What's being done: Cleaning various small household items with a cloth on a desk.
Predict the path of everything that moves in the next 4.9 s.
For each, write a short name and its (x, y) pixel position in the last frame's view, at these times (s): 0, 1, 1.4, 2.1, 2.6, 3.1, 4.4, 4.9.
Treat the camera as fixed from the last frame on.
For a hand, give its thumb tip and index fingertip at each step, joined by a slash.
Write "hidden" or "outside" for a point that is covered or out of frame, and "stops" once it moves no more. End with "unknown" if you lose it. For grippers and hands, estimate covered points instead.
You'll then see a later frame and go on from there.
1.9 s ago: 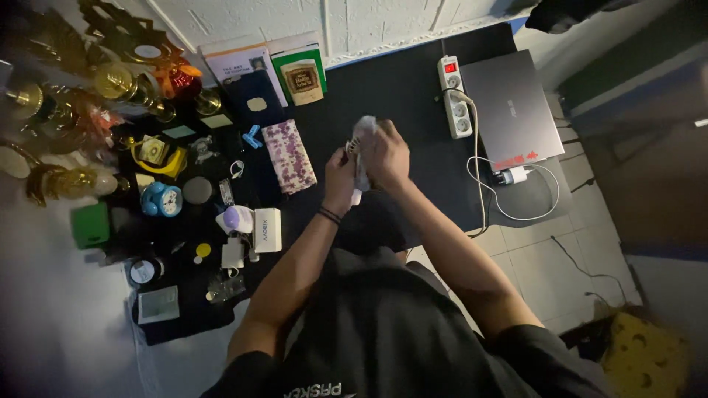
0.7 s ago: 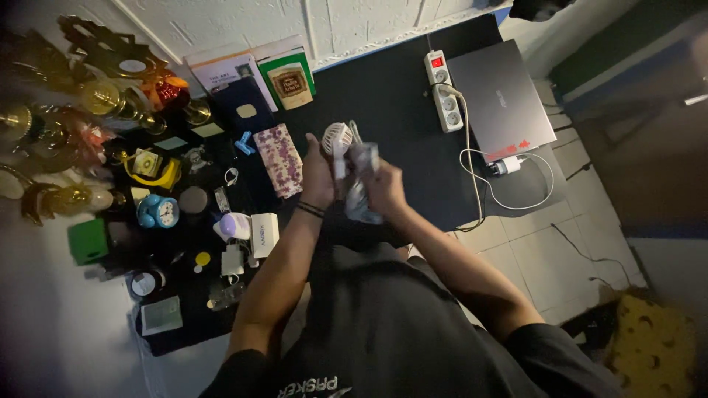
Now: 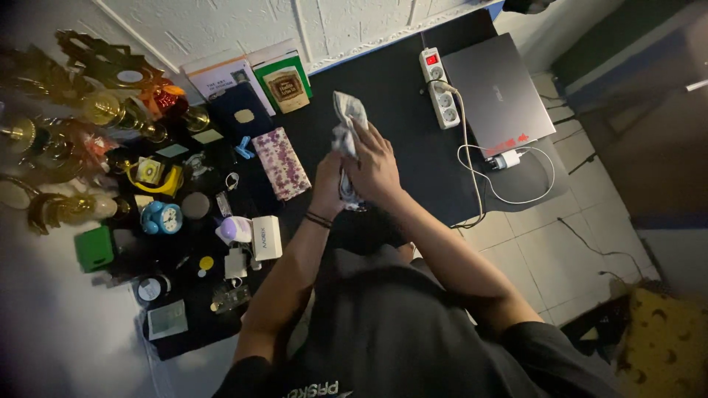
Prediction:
white handheld mini fan: hidden (334, 178) (326, 152) (340, 149) (336, 150) (344, 147) stops
blue and white checked cloth: (350, 135) (335, 121) (378, 184) (359, 188) (360, 190) (360, 202) stops
left hand: (327, 147)/(351, 146) (313, 141)/(335, 131) (293, 143)/(328, 130) (307, 143)/(339, 132) (306, 143)/(334, 134) (323, 139)/(334, 129) stops
right hand: (346, 157)/(348, 129) (336, 165)/(327, 129) (375, 164)/(367, 165) (343, 166)/(345, 171) (338, 178)/(343, 166) (344, 181)/(348, 170) stops

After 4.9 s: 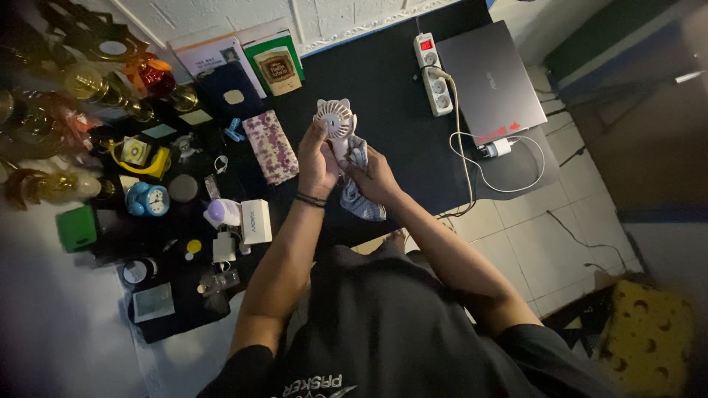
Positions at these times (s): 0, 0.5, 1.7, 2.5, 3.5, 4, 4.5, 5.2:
white handheld mini fan: (337, 130) (340, 131) (341, 127) (340, 134) (339, 128) (339, 125) (342, 126) (316, 127)
blue and white checked cloth: (358, 186) (360, 185) (358, 178) (387, 109) (341, 125) (362, 136) (360, 157) (360, 188)
left hand: (321, 122)/(330, 113) (326, 124)/(336, 115) (328, 125)/(338, 112) (313, 125)/(340, 114) (335, 138)/(351, 129) (319, 127)/(348, 114) (316, 122)/(347, 108) (277, 123)/(323, 120)
right hand: (343, 162)/(344, 153) (343, 162)/(345, 153) (347, 162)/(353, 148) (379, 131)/(380, 125) (350, 147)/(343, 126) (355, 161)/(357, 134) (348, 153)/(350, 146) (356, 163)/(351, 165)

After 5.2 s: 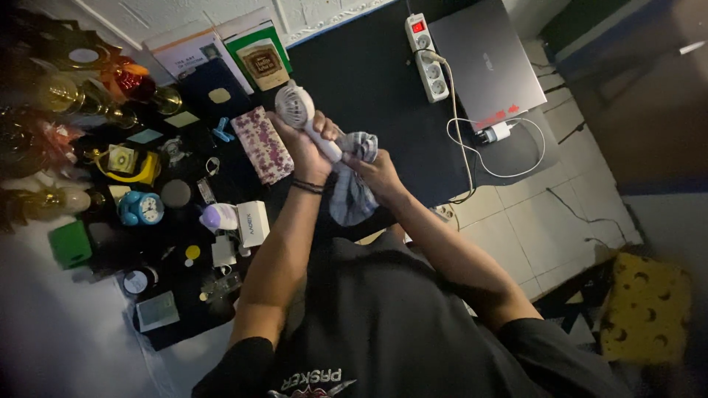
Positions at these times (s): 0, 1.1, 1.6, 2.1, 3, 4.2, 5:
white handheld mini fan: (305, 119) (324, 132) (328, 130) (322, 120) (317, 106) (311, 100) (325, 115)
blue and white checked cloth: (354, 180) (368, 155) (369, 140) (368, 136) (369, 139) (361, 162) (363, 158)
left hand: (265, 116)/(313, 111) (318, 117)/(324, 118) (320, 114)/(329, 114) (311, 108)/(323, 107) (315, 96)/(332, 106) (328, 100)/(337, 117) (320, 105)/(334, 118)
right hand: (349, 154)/(344, 157) (374, 132)/(366, 127) (373, 135)/(369, 128) (390, 125)/(377, 116) (367, 145)/(365, 134) (356, 147)/(363, 140) (369, 134)/(372, 123)

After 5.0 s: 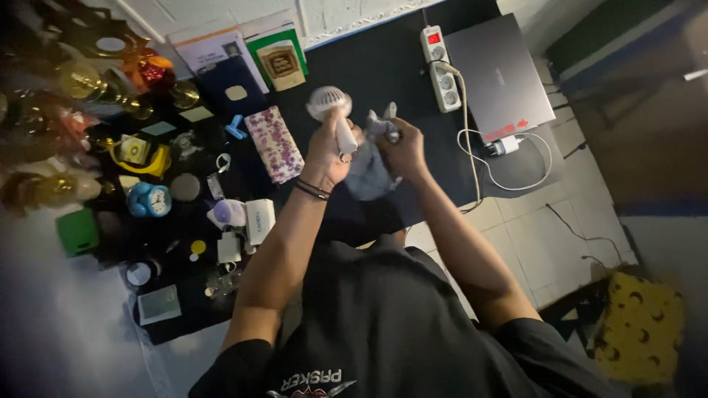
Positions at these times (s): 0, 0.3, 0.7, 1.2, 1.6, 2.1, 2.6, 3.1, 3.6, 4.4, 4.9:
white handheld mini fan: (335, 116) (334, 118) (357, 126) (354, 126) (348, 139) (340, 144) (329, 148) (325, 152) (337, 172) (352, 159) (355, 156)
blue and white checked cloth: (372, 160) (408, 153) (425, 146) (425, 146) (425, 146) (425, 146) (389, 153) (389, 150) (330, 134) (354, 132) (363, 123)
left hand: (331, 106)/(344, 120) (327, 109)/(340, 130) (352, 145)/(337, 131) (354, 152)/(339, 134) (352, 159)/(349, 152) (349, 153)/(339, 130) (327, 150)/(329, 132) (327, 152)/(324, 136) (341, 156)/(338, 140) (358, 162)/(354, 154) (358, 161)/(357, 146)
right hand: (377, 137)/(380, 127) (399, 141)/(403, 131) (390, 122)/(357, 128) (376, 131)/(369, 111) (352, 145)/(353, 110) (361, 129)/(363, 111) (391, 153)/(412, 131) (391, 155)/(387, 135) (352, 149)/(350, 115) (358, 122)/(359, 122) (375, 106)/(366, 110)

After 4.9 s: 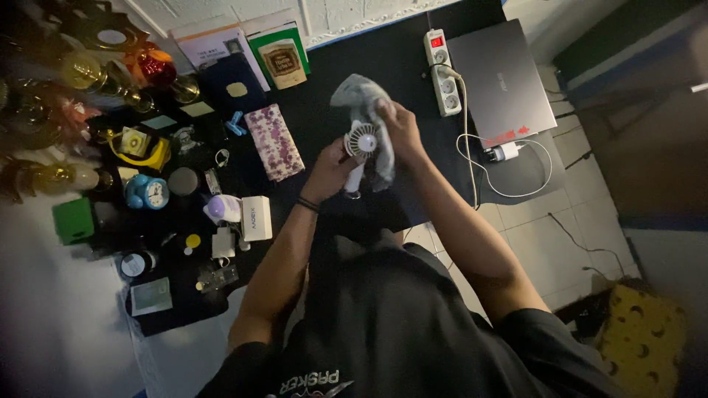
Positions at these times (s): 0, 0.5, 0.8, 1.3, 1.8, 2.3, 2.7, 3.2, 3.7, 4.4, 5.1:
white handheld mini fan: (361, 153) (359, 137) (347, 140) (344, 156) (339, 146) (340, 169) (333, 165) (323, 131) (324, 132) (329, 137) (323, 133)
blue and white checked cloth: (371, 119) (372, 129) (357, 127) (350, 127) (351, 126) (344, 130) (339, 130) (346, 164) (343, 155) (357, 172) (336, 181)
left hand: (363, 157)/(362, 143) (358, 146)/(344, 120) (338, 137)/(351, 126) (324, 134)/(352, 128) (322, 123)/(350, 119) (320, 122)/(343, 122) (310, 124)/(337, 119) (298, 128)/(319, 117) (295, 130)/(324, 122) (304, 130)/(323, 119) (311, 124)/(321, 120)
right hand: (382, 104)/(373, 107) (385, 124)/(365, 123) (365, 131)/(363, 118) (354, 115)/(359, 111) (361, 125)/(363, 112) (336, 141)/(352, 110) (330, 145)/(343, 109) (345, 144)/(343, 145) (335, 146)/(332, 144) (346, 146)/(335, 155) (331, 148)/(329, 161)

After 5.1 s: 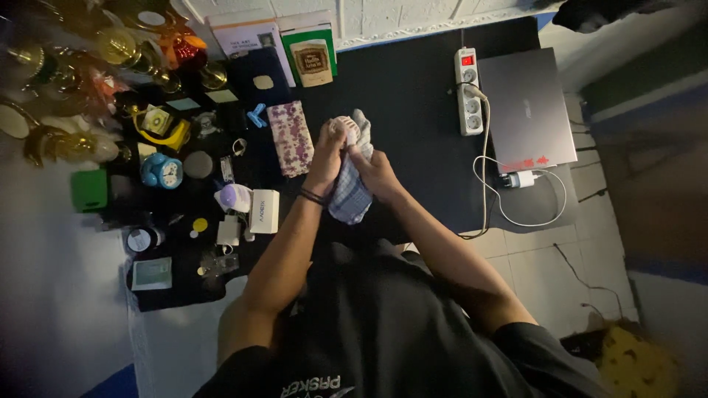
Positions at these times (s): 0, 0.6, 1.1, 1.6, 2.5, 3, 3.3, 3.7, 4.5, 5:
white handheld mini fan: (347, 134) (350, 136) (349, 129) (321, 114) (352, 132) (329, 157) (331, 175) (301, 189) (269, 194) (269, 201)
blue and white checked cloth: (352, 182) (359, 179) (368, 186) (386, 173) (374, 174) (426, 175) (423, 181) stops
left hand: (337, 124)/(347, 121) (341, 125)/(349, 120) (330, 111)/(345, 107) (302, 100)/(312, 88) (367, 139)/(347, 111) (346, 155)/(318, 140) (351, 175)/(320, 162) (305, 194)/(289, 181) (295, 208)/(280, 208) (281, 211)/(276, 208)
right hand: (353, 150)/(348, 162) (350, 160)/(341, 161) (354, 162)/(350, 170) (401, 142)/(387, 137) (374, 148)/(378, 156) (393, 176)/(403, 151) (344, 199)/(334, 152) (301, 202)/(293, 174) (270, 208)/(263, 182) (263, 215)/(255, 188)

